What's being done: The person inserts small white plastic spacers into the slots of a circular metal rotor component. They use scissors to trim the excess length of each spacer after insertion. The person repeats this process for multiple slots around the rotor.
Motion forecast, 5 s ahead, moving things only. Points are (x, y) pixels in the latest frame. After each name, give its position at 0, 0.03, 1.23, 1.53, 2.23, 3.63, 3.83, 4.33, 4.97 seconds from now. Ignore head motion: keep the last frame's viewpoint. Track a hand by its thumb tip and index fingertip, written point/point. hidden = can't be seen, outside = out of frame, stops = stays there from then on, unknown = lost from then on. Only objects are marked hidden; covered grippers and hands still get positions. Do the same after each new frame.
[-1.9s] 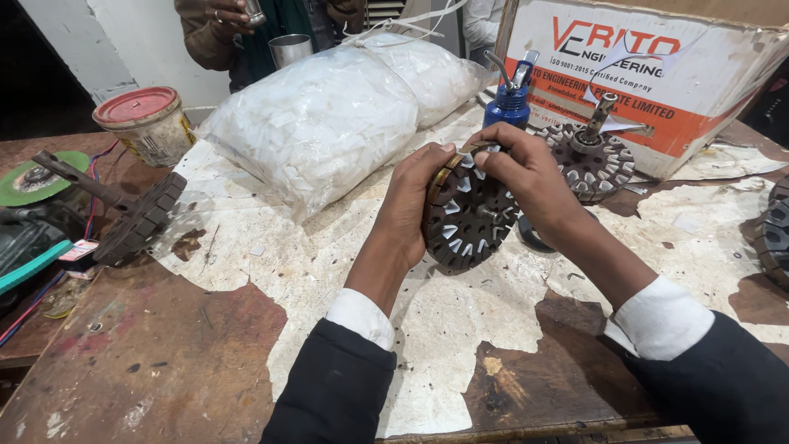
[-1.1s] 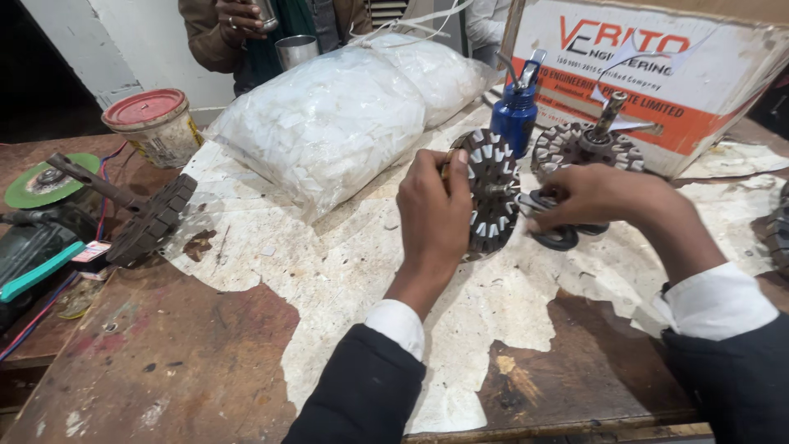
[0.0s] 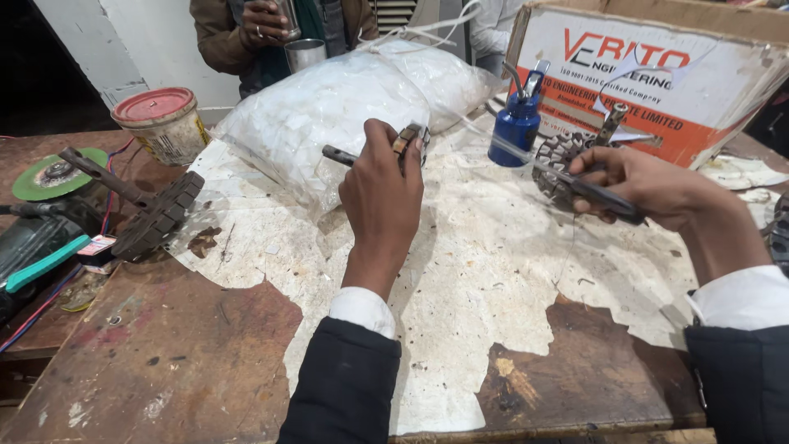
slotted metal rotor disc with shaft and white inserts: (409, 153) (411, 151) (399, 173) (409, 166) (410, 170) (426, 167) (427, 167) (430, 166) (420, 170)
black-handled scissors: (552, 171) (553, 165) (472, 173) (489, 166) (485, 179) (497, 172) (496, 170) (499, 181) (496, 188)
left hand: (416, 141)/(391, 139) (416, 140)/(391, 137) (404, 147)/(387, 151) (418, 149)/(400, 149) (427, 161)/(414, 163) (441, 163)/(428, 163) (439, 163)/(426, 169) (443, 161)/(426, 172) (437, 167)/(418, 166)
right hand: (564, 209)/(551, 169) (567, 208)/(549, 161) (485, 255)/(499, 172) (512, 247)/(526, 169) (497, 271)/(521, 187) (509, 256)/(533, 183) (512, 252)/(529, 181) (497, 251)/(518, 191) (488, 274)/(516, 190)

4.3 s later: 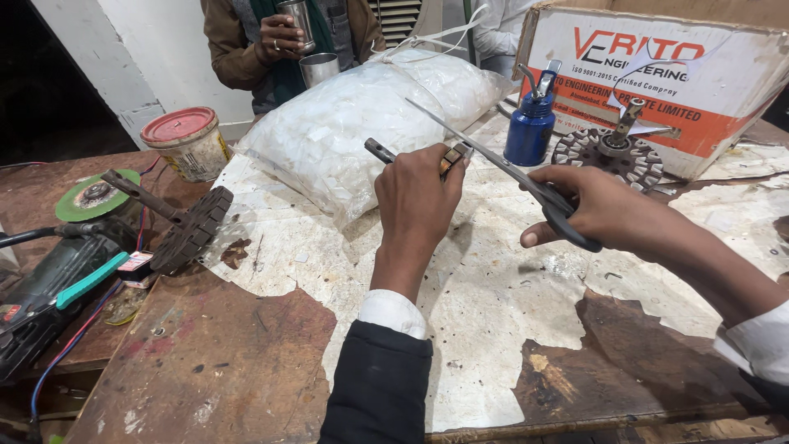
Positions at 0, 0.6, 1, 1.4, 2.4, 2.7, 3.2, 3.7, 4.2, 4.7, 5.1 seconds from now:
slotted metal rotor disc with shaft and white inserts: (451, 164) (441, 168) (436, 166) (445, 163) (445, 163) (448, 164) (448, 166) (457, 168) (464, 166) (492, 203) (475, 205)
black-handled scissors: (518, 175) (518, 181) (514, 177) (512, 178) (517, 175) (520, 178) (520, 178) (522, 176) (527, 172) (542, 211) (564, 233)
left hand: (464, 159)/(447, 170) (458, 165)/(439, 165) (450, 158)/(436, 160) (457, 163)/(437, 169) (456, 163)/(440, 164) (463, 167)/(446, 166) (462, 167)/(445, 169) (469, 169)/(450, 170) (473, 168)/(453, 171) (502, 165)/(485, 165) (451, 150)/(462, 160)
right hand: (520, 243)/(536, 184) (513, 265)/(534, 183) (510, 262)/(530, 181) (510, 258)/(533, 183) (515, 262)/(534, 170) (517, 265)/(532, 178) (524, 254)/(542, 186) (518, 259)/(547, 184) (529, 251)/(547, 201) (574, 256)/(573, 231) (487, 151)/(467, 139)

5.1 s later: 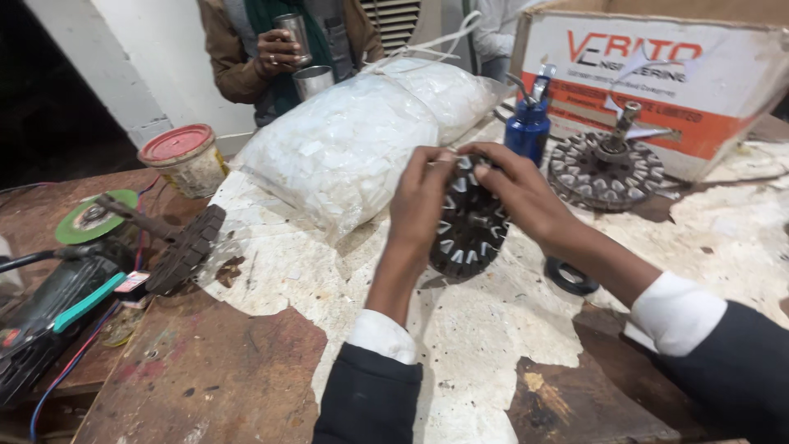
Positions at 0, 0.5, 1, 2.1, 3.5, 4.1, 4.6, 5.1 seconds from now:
left hand: (443, 162)/(456, 172) (451, 162)/(457, 171) (452, 163)/(464, 172) (459, 167)/(471, 170) (437, 147)/(455, 166) (445, 160)/(461, 163) (444, 156)/(449, 174) (432, 148)/(448, 165)
right hand: (477, 164)/(459, 150) (483, 172)/(457, 161) (485, 171)/(456, 159) (498, 177)/(456, 158) (475, 192)/(461, 156) (485, 169)/(472, 161) (483, 177)/(473, 162) (477, 178)/(476, 157)

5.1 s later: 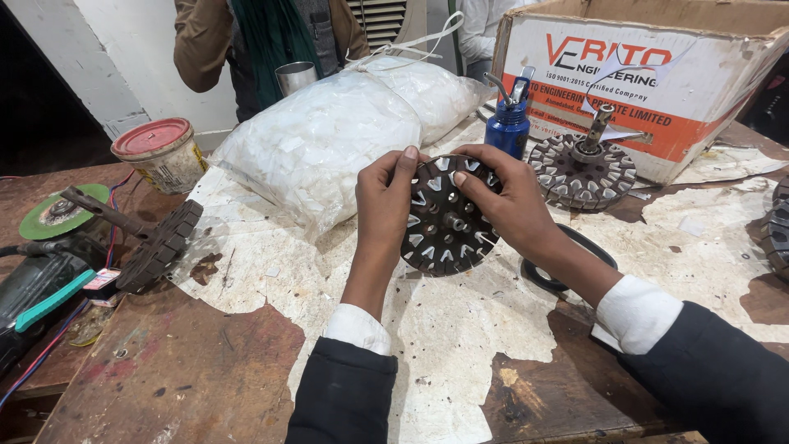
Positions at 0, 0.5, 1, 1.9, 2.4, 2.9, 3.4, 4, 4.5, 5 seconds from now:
slotted metal rotor disc with shaft and white inserts: (449, 217) (449, 217) (452, 222) (450, 219) (453, 220) (451, 219) (452, 221) (453, 223) (435, 230) (437, 229)
left hand: (413, 147)/(429, 164) (406, 150)/(436, 164) (423, 155)/(440, 170) (368, 157)/(386, 161) (326, 206)/(308, 194) (328, 208)/(313, 188) (330, 211)/(308, 190) (313, 196)/(307, 191) (290, 194)/(289, 191) (348, 169)/(349, 184)
right hand: (457, 178)/(457, 158) (456, 180)/(454, 156) (456, 181)/(453, 160) (482, 178)/(460, 164) (482, 176)/(464, 163) (456, 209)/(458, 156) (448, 211)/(458, 161) (449, 214)/(462, 166) (428, 222)/(430, 170) (430, 220)/(435, 168)

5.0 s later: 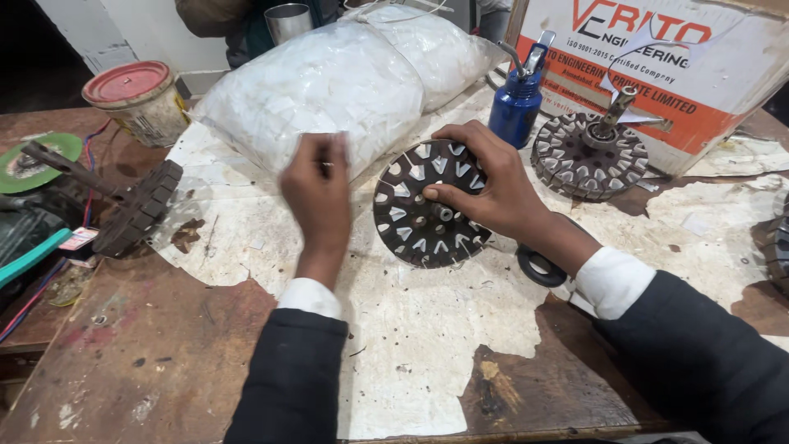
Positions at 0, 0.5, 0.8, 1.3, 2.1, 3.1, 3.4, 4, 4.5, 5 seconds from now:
slotted metal rotor disc with shaft and white inserts: (433, 205) (431, 209) (432, 208) (435, 208) (435, 216) (445, 209) stops
small white plastic spacer: (338, 150) (378, 146) (399, 153) (400, 153) (421, 158) (429, 140) (429, 136) (436, 150) stops
left hand: (342, 131)/(342, 147) (372, 137)/(380, 137) (395, 146)/(403, 144) (401, 144)/(400, 135) (421, 158)/(419, 152) (426, 150)/(427, 139) (429, 149)/(428, 139) (428, 153)/(429, 149) (423, 149)/(417, 151) (426, 156)/(421, 159)
right hand: (426, 195)/(436, 137) (422, 200)/(432, 141) (427, 199)/(436, 142) (429, 199)/(439, 142) (422, 173)/(423, 143) (443, 162)/(442, 113) (443, 148)/(440, 129) (454, 150)/(441, 145) (440, 164)/(428, 124) (445, 171)/(434, 148)

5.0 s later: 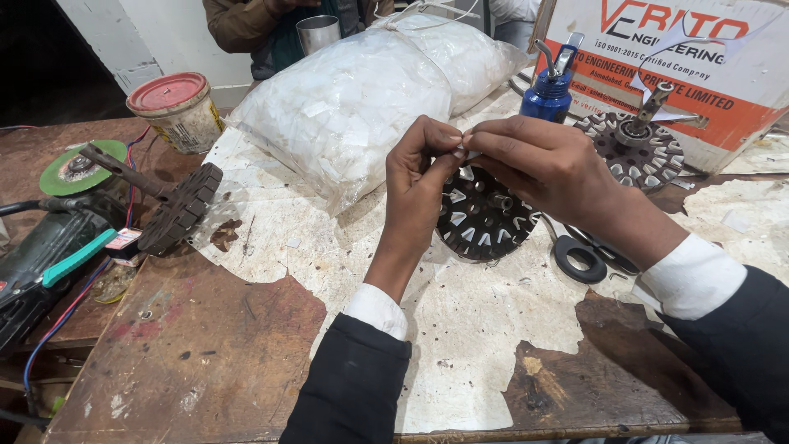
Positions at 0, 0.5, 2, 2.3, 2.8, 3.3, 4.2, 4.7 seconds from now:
slotted metal rotor disc with shaft and white inserts: (487, 203) (493, 198) (464, 175) (460, 180) (457, 180) stops
small white plastic spacer: (466, 143) (490, 140) (432, 117) (421, 125) (420, 129) (425, 137) (425, 140) hidden
left hand: (460, 149)/(455, 152) (458, 157)/(471, 137) (421, 126)/(434, 117) (420, 124)/(423, 120) (420, 125)/(420, 123) (421, 130)/(421, 126) (423, 132)/(423, 136) (423, 139)/(425, 141)
right hand: (481, 165)/(471, 140) (506, 146)/(497, 128) (434, 115)/(433, 98) (435, 130)/(427, 107) (436, 132)/(427, 113) (440, 127)/(424, 124) (444, 165)/(424, 129) (440, 162)/(434, 131)

